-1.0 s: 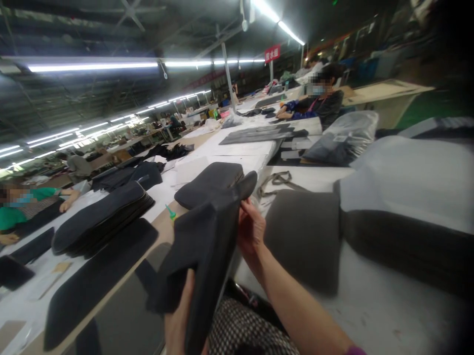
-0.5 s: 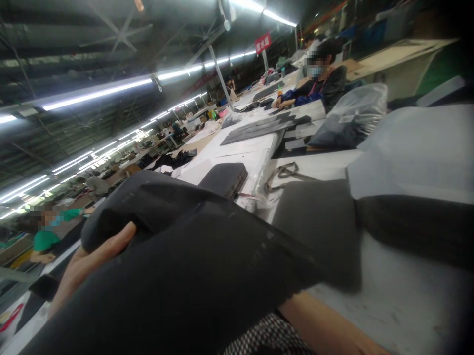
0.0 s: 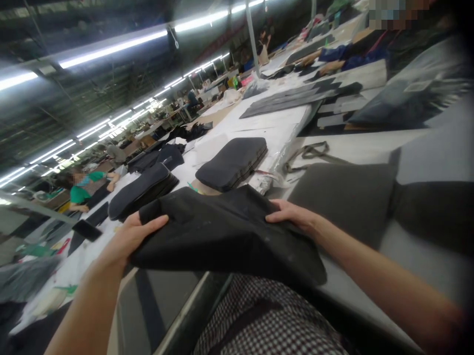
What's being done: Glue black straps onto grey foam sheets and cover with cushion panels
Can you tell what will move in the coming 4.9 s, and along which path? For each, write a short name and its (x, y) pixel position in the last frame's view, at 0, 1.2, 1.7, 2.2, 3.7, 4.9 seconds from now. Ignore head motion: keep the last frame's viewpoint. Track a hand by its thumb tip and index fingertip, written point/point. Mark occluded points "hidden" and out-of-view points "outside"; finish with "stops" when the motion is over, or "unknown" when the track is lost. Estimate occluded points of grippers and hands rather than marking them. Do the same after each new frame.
black fabric cover panel: (226, 235) (186, 268) (176, 290) (155, 274) (166, 274) (168, 274)
left hand: (170, 219)/(167, 213) (103, 288)/(102, 272) unknown

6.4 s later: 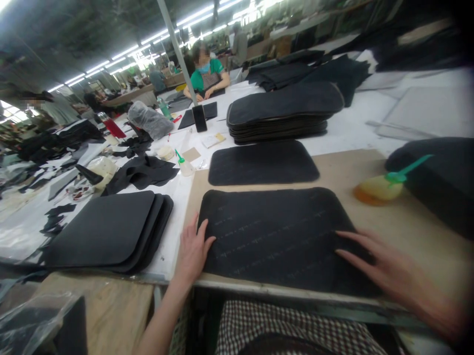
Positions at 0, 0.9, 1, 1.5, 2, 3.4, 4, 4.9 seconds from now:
black fabric cover panel: (274, 237) (268, 236) (266, 229) (265, 230) (266, 232) (271, 225) (277, 226) (278, 228)
left hand: (211, 236)/(209, 221) (237, 236)/(237, 214) (236, 238)/(238, 216) (236, 239)/(236, 217) (243, 243)/(240, 219) (245, 237)/(243, 215) (234, 211)/(233, 194) (247, 211)/(247, 195)

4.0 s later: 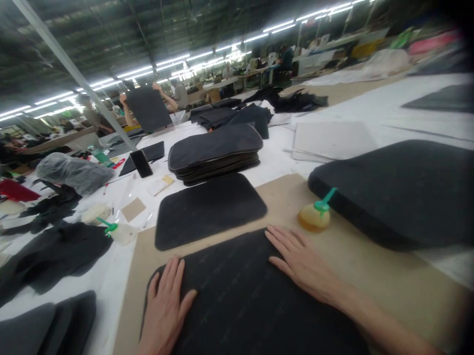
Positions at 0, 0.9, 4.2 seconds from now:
black fabric cover panel: (241, 301) (243, 301) (244, 345)
left hand: (188, 288)/(184, 262) (204, 285)/(200, 260) outside
right hand: (272, 258)/(264, 233) (243, 237)/(245, 236) (326, 314)/(319, 299)

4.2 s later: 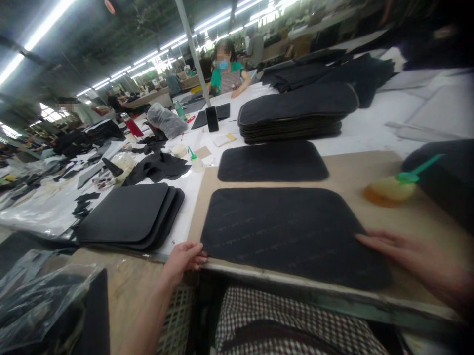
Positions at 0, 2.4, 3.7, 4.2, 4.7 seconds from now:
black fabric cover panel: (281, 232) (285, 230) (285, 221) (279, 223) (280, 227)
left hand: (205, 243)/(204, 249) (232, 253)/(222, 229) unknown
right hand: (363, 239)/(360, 237) (361, 231)/(363, 239) (364, 229)/(373, 225) (358, 220)/(364, 222) (360, 217)/(362, 223)

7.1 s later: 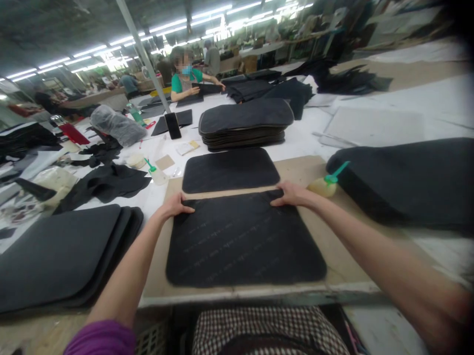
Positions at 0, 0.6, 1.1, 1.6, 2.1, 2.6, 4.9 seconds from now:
black fabric cover panel: (241, 237) (243, 245) (246, 224) (234, 167) stops
plain dark foam sheet: (56, 254) (56, 254) (56, 254) (56, 254) (56, 254) (18, 276) (256, 234)
right hand: (272, 204)/(275, 196) (307, 237)/(296, 239) (317, 199)/(300, 192) (276, 171)/(280, 167) (290, 229)/(284, 218) unknown

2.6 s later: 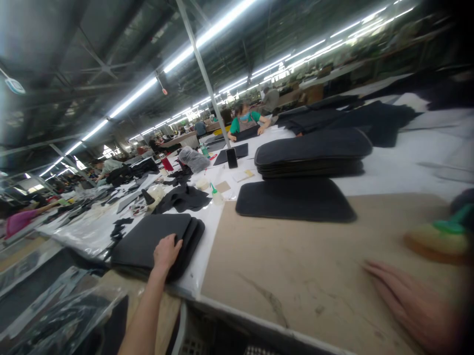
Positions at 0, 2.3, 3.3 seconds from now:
plain dark foam sheet: (150, 240) (324, 284) (324, 284)
left hand: (181, 239)/(175, 237) (290, 235)/(291, 231) (351, 217)/(351, 219)

